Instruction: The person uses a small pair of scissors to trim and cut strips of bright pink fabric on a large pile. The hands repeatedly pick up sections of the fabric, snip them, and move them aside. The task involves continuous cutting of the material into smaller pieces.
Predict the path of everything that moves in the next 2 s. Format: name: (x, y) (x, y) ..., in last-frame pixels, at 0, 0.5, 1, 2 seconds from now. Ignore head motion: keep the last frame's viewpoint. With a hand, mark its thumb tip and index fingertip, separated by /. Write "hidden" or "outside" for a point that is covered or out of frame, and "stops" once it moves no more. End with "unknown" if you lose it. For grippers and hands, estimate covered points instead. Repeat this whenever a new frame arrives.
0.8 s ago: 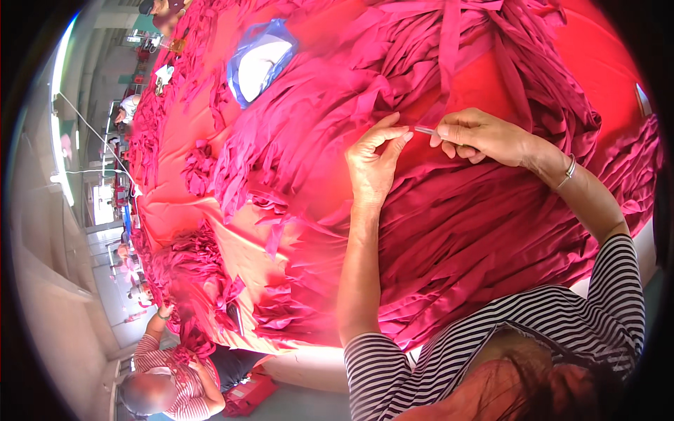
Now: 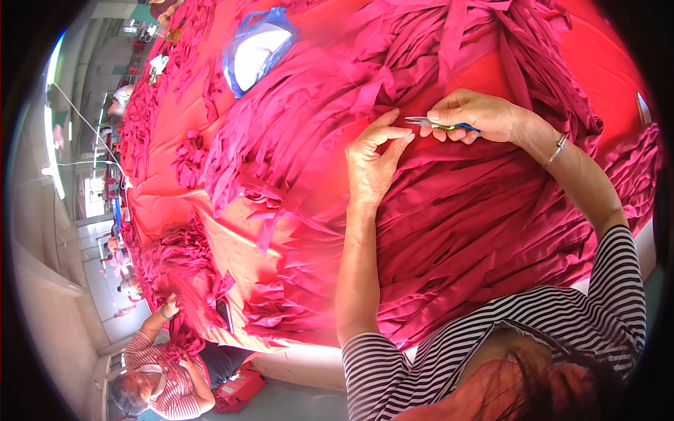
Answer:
small thread scissors: (439, 125) (441, 90) (391, 99) (454, 104)
pink fabric strip: (406, 127) (390, 124) hidden hidden
pink fabric strip: hidden (375, 86) (366, 75) (405, 113)
left hand: (410, 138)/(406, 129) (386, 148)/(384, 136) (347, 152)/(339, 154) (422, 120)/(416, 112)
right hand: (428, 117)/(429, 138) (442, 91)/(441, 104) (389, 106)/(386, 94) (460, 114)/(458, 102)

